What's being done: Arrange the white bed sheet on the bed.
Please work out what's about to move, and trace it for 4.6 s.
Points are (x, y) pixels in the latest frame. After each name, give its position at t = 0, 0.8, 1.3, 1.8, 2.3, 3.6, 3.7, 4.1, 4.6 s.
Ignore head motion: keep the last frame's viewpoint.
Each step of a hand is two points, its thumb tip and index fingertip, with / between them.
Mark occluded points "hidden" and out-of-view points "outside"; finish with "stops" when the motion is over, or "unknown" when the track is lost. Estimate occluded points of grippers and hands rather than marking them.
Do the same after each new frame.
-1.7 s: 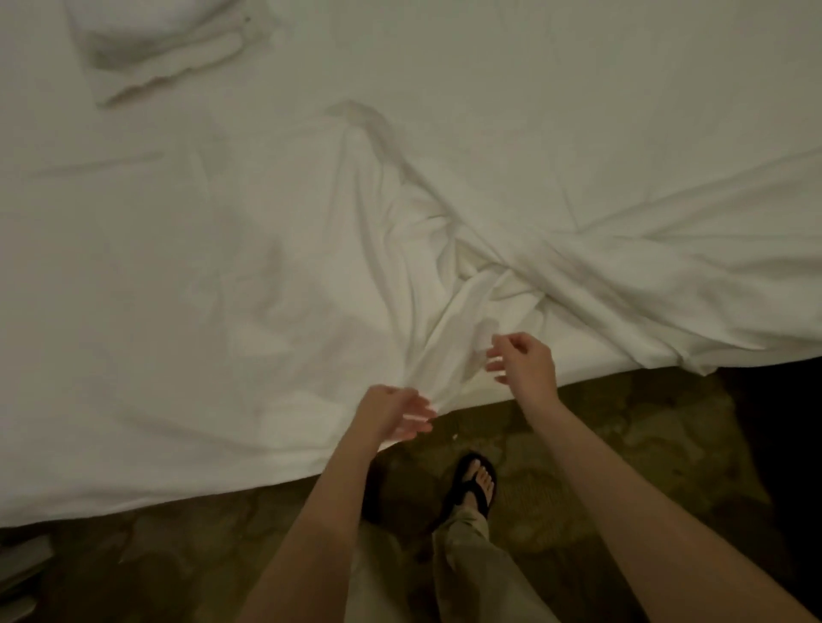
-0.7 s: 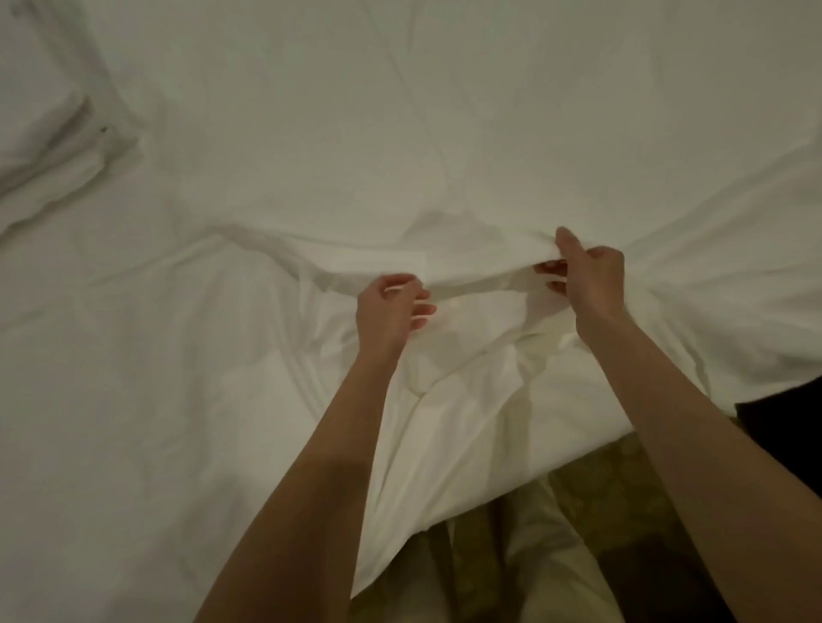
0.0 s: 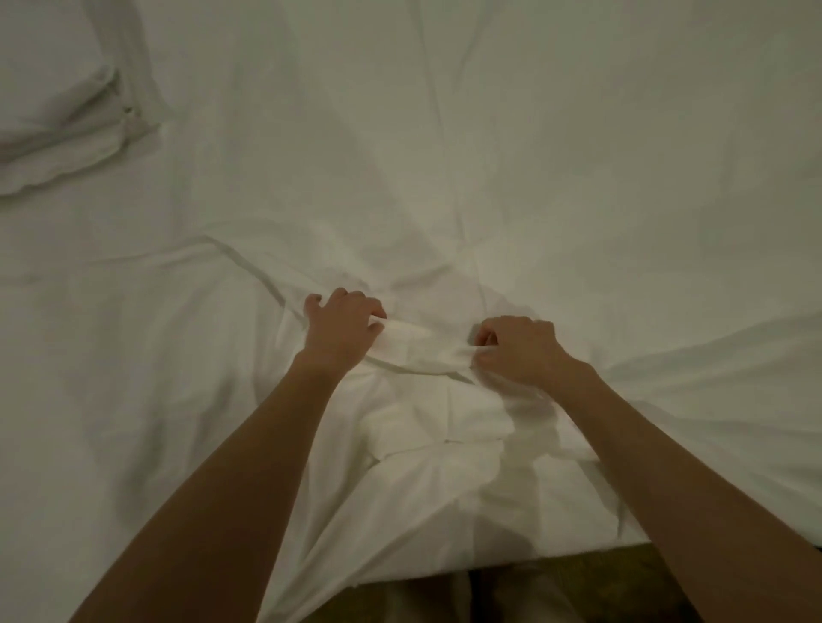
white bed sheet: (411, 430) (356, 373) (362, 363) (377, 377) (362, 412) (299, 459) (292, 459) (258, 466) (258, 481)
left hand: (377, 313)/(381, 310) (339, 237)/(331, 249) (327, 194)/(322, 195) (371, 353)/(361, 315) (397, 537)/(382, 498) (305, 602)/(318, 591) (282, 602)/(298, 601) (264, 607)/(263, 595) outside
right hand: (477, 353)/(473, 347) (468, 226)/(475, 231) (449, 164)/(460, 165) (435, 354)/(435, 321) (488, 482)/(477, 442) (475, 604)/(490, 617) (483, 604)/outside (401, 600)/(408, 595) (414, 588)/(419, 585)

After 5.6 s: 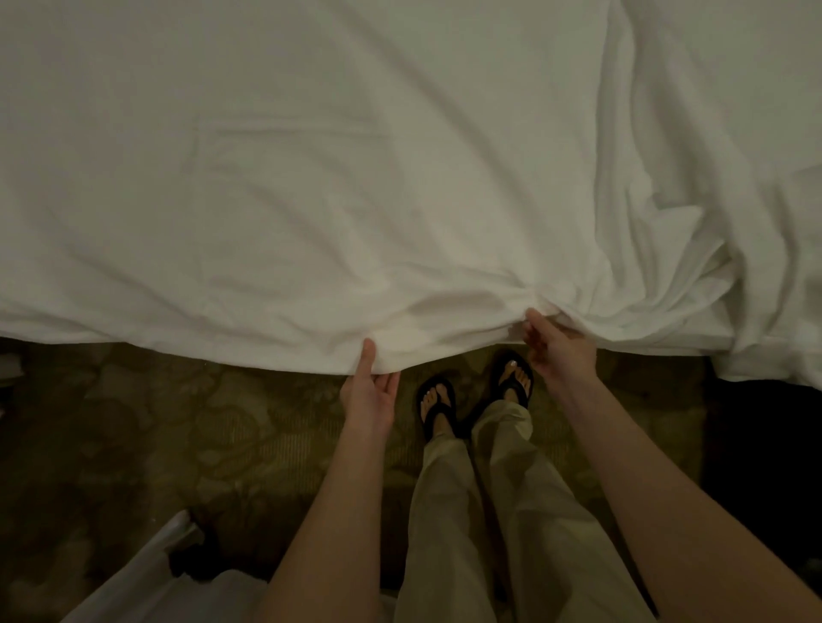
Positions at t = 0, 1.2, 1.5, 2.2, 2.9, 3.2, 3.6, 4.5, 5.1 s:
white bed sheet: (398, 193) (443, 196) (446, 187) (430, 176) (463, 159) (452, 146) (412, 129) (676, 182) (708, 228)
left hand: (379, 342)/(381, 343) (451, 360)/(445, 356) (457, 360)/(451, 361) (445, 260)/(422, 229) (442, 107)/(409, 81) (449, 93)/(440, 48) (400, 29)/outside (696, 122)/(695, 120) (812, 222)/(789, 203)
right hand: (526, 313)/(533, 316) (547, 356)/(549, 352) (560, 362)/(568, 372) (497, 244)/(490, 211) (500, 29)/outside outside (498, 2)/outside (764, 202)/(774, 174) (802, 283)/(767, 306)

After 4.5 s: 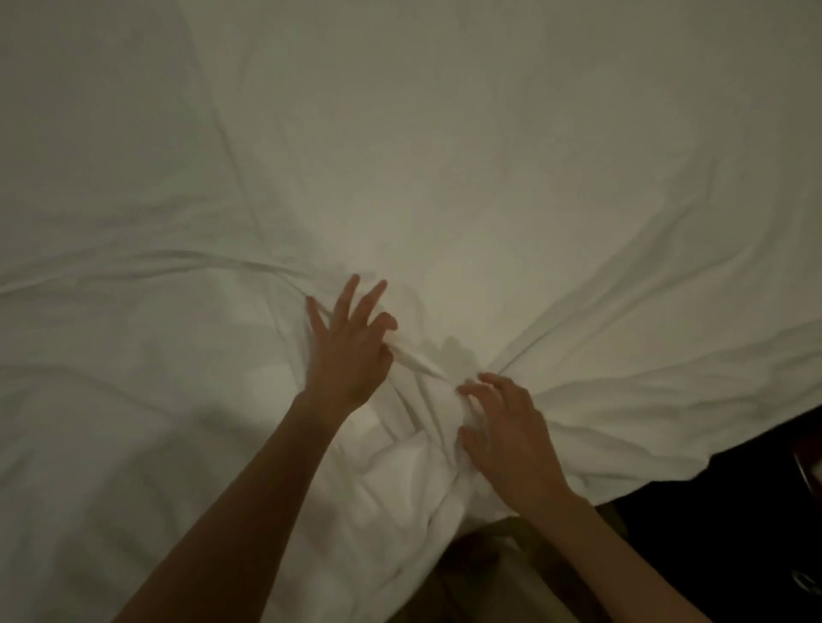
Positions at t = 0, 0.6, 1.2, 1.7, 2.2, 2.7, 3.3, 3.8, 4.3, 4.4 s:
white bed sheet: (379, 430) (425, 464) (473, 451) (380, 397) (334, 372) (328, 361) (341, 334) (323, 358) (365, 378) (375, 388)
left hand: (380, 352)/(387, 337) (510, 423)/(494, 392) (505, 429)/(480, 404) (373, 320)/(364, 337) (343, 225)/(328, 219) (269, 213)/(256, 209) (231, 198)/(220, 204) (409, 310)/(386, 272) (466, 442)/(455, 413) (484, 494)/(462, 478)
right hand: (459, 426)/(461, 388) (528, 480)/(507, 516) (636, 244)/(637, 254) (453, 235)/(450, 205) (407, 276)/(418, 269) (450, 183)/(451, 171) (444, 124)/(457, 125) (430, 260)/(422, 225) (547, 394)/(548, 392) (555, 425)/(550, 425)

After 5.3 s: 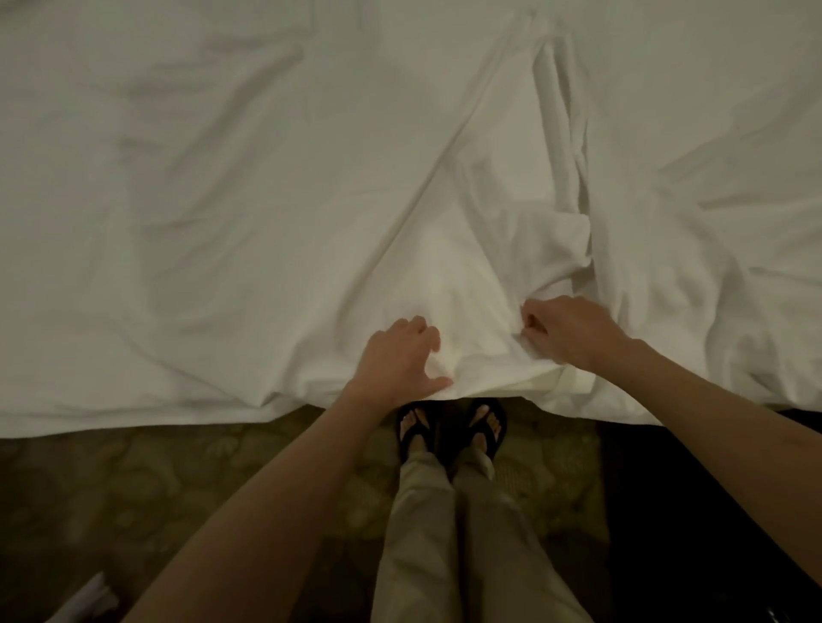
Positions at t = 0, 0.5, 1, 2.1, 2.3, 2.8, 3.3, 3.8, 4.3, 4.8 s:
white bed sheet: (398, 251) (386, 250) (354, 252) (324, 252) (329, 253) (297, 260) (266, 266) (309, 257) (392, 261) (551, 266)
left hand: (453, 376)/(437, 341) (399, 404)/(409, 400) (398, 411)/(397, 403) (301, 430)/(308, 428) (286, 452)/(283, 458) (225, 406)/(245, 400) (183, 431)/(187, 429) (219, 418)/(239, 418) (458, 345)/(465, 350) (682, 292)/(660, 305)
right hand: (521, 324)/(533, 324) (539, 375)/(554, 384) (551, 247)/(576, 224) (448, 404)/(457, 403) (467, 399)/(484, 391) (474, 404)/(484, 403) (430, 416)/(435, 416) (429, 426)/(428, 429) (517, 358)/(510, 362) (632, 328)/(617, 327)

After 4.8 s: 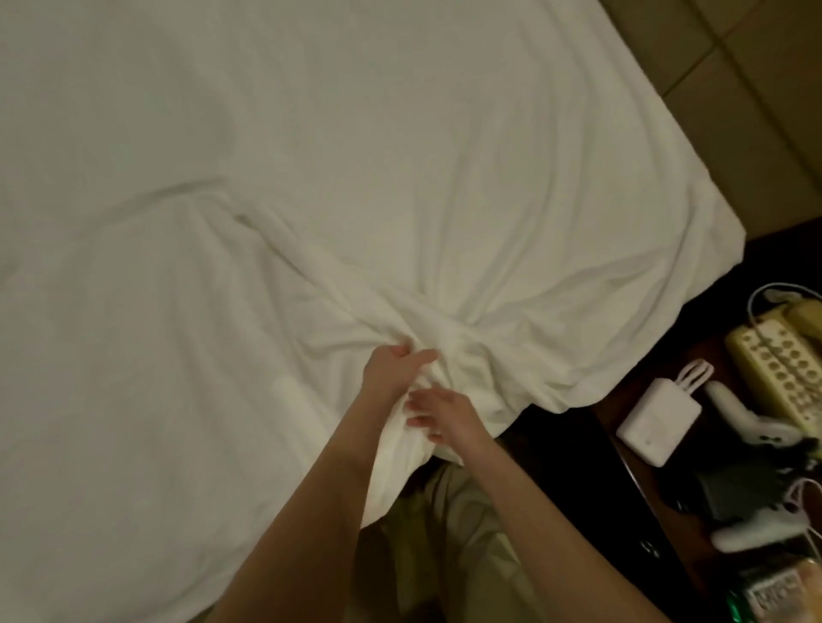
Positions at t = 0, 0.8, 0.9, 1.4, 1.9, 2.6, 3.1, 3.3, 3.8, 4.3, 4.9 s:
white bed sheet: (334, 366) (444, 311) (440, 305) (382, 313) (413, 260) (394, 255) (369, 263) (359, 258) (393, 249) (458, 229) (525, 211)
left hand: (437, 351)/(429, 365) (459, 157)/(477, 165) (427, 143)/(447, 147) (385, 212)/(387, 211) (371, 214)/(357, 192) (333, 126)/(334, 134) (278, 122)/(278, 132) (264, 128)/(263, 137) (336, 132)/(304, 108) (430, 176)/(396, 150) (550, 76)/(534, 50)
right hand: (414, 395)/(405, 397) (511, 317)/(498, 320) (553, 289)/(545, 300) (496, 288)/(516, 254) (566, 35)/(567, 38) (377, 111)/(379, 99) (375, 72)/(379, 74) (387, 52)/(396, 54) (418, 137)/(412, 107) (547, 173)/(552, 146) (570, 93)/(573, 73)

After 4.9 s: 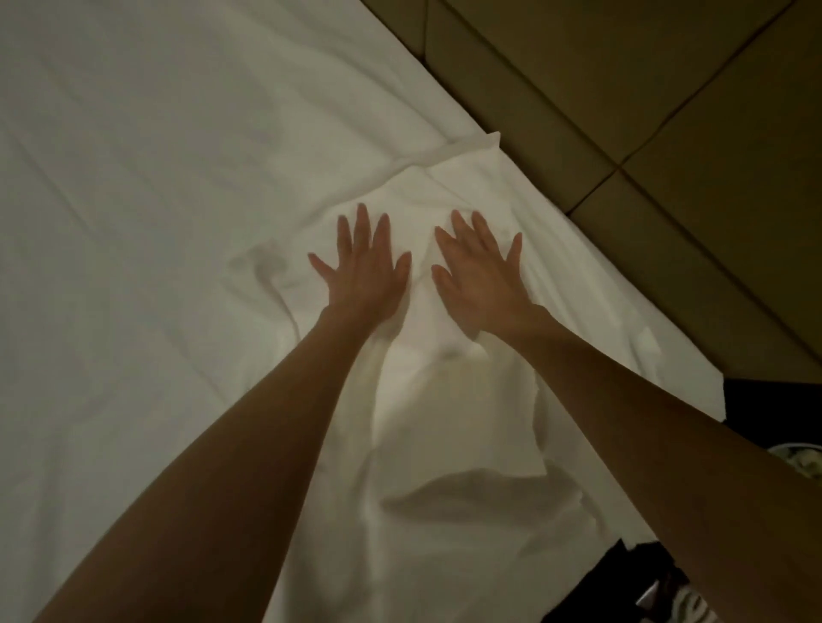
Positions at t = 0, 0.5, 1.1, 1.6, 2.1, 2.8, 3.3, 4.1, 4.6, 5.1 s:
white bed sheet: (424, 411) (422, 347) (407, 326) (428, 352) (463, 414) (483, 408) (478, 409) (494, 411) (480, 394) (447, 381)
left hand: (405, 250)/(379, 212) (374, 191)/(368, 215) (367, 159)/(363, 185) (422, 164)/(391, 123) (556, 311)/(569, 303) (597, 256)/(586, 254) (629, 379)/(627, 366) (609, 315)/(607, 298) (568, 243)/(564, 227) (502, 186)/(499, 162)
right hand: (436, 263)/(440, 225) (470, 162)/(488, 157) (455, 115)/(462, 110) (531, 231)/(538, 227) (590, 396)/(584, 402) (617, 473)/(701, 454) (638, 461)/(671, 450) (735, 454)/(750, 472) (751, 425)/(751, 433) (590, 279)/(590, 262)

